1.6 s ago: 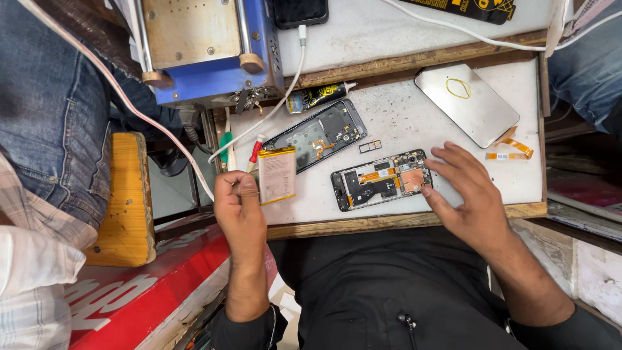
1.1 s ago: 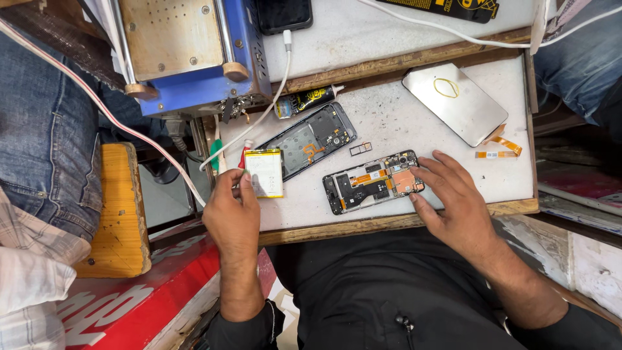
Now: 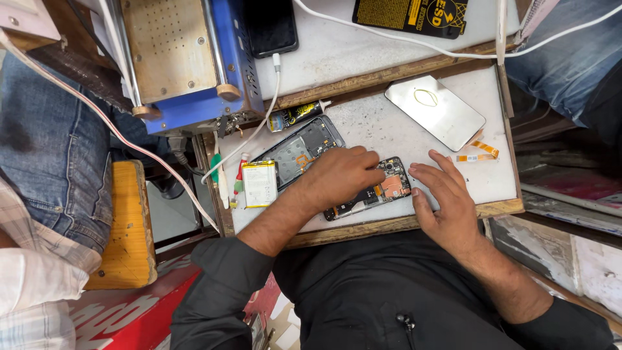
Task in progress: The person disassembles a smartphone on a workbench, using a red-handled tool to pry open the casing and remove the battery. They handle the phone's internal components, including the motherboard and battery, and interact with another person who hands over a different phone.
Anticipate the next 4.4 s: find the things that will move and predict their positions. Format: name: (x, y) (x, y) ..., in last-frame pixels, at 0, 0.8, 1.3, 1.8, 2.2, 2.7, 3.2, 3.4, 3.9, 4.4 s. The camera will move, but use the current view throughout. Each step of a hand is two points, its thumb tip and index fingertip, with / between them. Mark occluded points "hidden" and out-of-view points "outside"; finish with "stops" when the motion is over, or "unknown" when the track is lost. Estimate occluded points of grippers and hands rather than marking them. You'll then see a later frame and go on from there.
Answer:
smartphone midframe with motherboard: (369, 192) (369, 186) (391, 181) (387, 153) (379, 155) (367, 150) (366, 148) (364, 149) (371, 157) (383, 175)
phone display panel with orange flex cable: hidden hidden hidden hidden (382, 166) (371, 160) (368, 159) (367, 161) (375, 167) (386, 177)
left hand: (368, 183)/(376, 179) (358, 218)/(354, 186) (375, 211)/(372, 170) (300, 178)/(292, 155) (222, 124)/(208, 118) (275, 171)/(274, 164) (335, 174)/(332, 163) (339, 172)/(335, 160) (346, 176)/(348, 165) (358, 194)/(360, 183)
right hand: (417, 190)/(412, 170) (418, 197)/(412, 173) (381, 190)/(411, 152) (363, 174)/(377, 160) (359, 175)/(373, 163) (348, 172)/(375, 149) (350, 170)/(366, 151) (352, 170)/(364, 152) (357, 176)/(373, 159) (367, 191)/(385, 176)

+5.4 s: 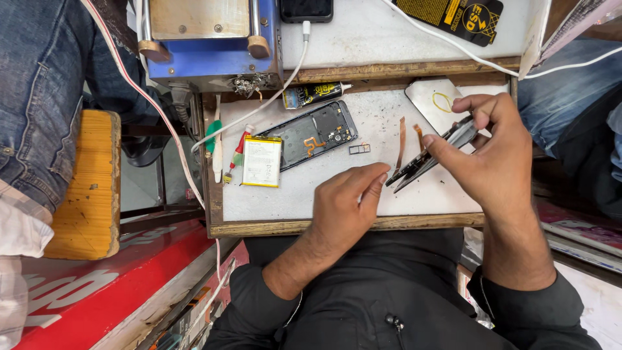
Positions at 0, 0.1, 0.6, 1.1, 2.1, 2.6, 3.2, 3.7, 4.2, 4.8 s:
smartphone midframe with motherboard: (426, 154) (429, 153) (428, 147) (427, 153) (405, 170) (402, 179) (406, 178) (405, 169) (397, 170) (348, 173)
phone display panel with orange flex cable: (434, 158) (437, 158) (439, 147) (440, 155) (448, 163) (465, 156) (469, 138) (441, 135) (459, 117) (479, 111)
left hand: (385, 177)/(384, 169) (389, 178)/(391, 168) (396, 182)/(396, 175) (391, 188)/(394, 179) (406, 201)/(419, 132) (402, 211)/(408, 148) (408, 213)/(412, 150) (409, 196)/(394, 129) (393, 200)/(366, 134) (339, 200)/(288, 131)
right hand: (430, 140)/(479, 130) (427, 132)/(476, 124) (421, 137)/(471, 120) (434, 162)/(463, 133) (418, 164)/(441, 127) (430, 162)/(411, 141) (440, 148)/(419, 143) (427, 170)/(434, 113) (443, 140)/(438, 122) (455, 130)/(463, 108)

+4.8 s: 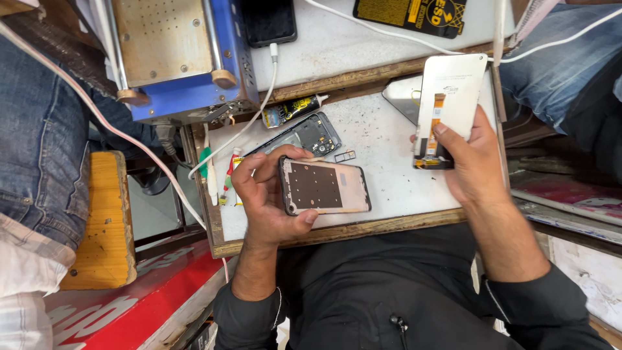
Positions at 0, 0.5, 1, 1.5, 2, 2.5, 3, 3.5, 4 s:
smartphone midframe with motherboard: (326, 187) (319, 187) (336, 204) (321, 213) (320, 216) (341, 214) (346, 210) (339, 210) (332, 216)
phone display panel with orange flex cable: (448, 111) (418, 116) stops
left hand: (320, 214)/(262, 153) (299, 216)/(251, 156) (304, 223)/(282, 141) (303, 220)/(321, 161) (285, 200)/(321, 156) (339, 201)/(343, 157) (361, 205)/(355, 159) (344, 198)/(348, 156) (338, 186)/(349, 154)
right hand: (437, 129)/(443, 105) (443, 113)/(450, 90) (340, 182)/(334, 168) (396, 139)/(393, 145) (535, 147)/(520, 134) (357, 173)/(347, 153) (363, 164)/(355, 157) (358, 164)/(352, 155) (360, 171)/(356, 160)

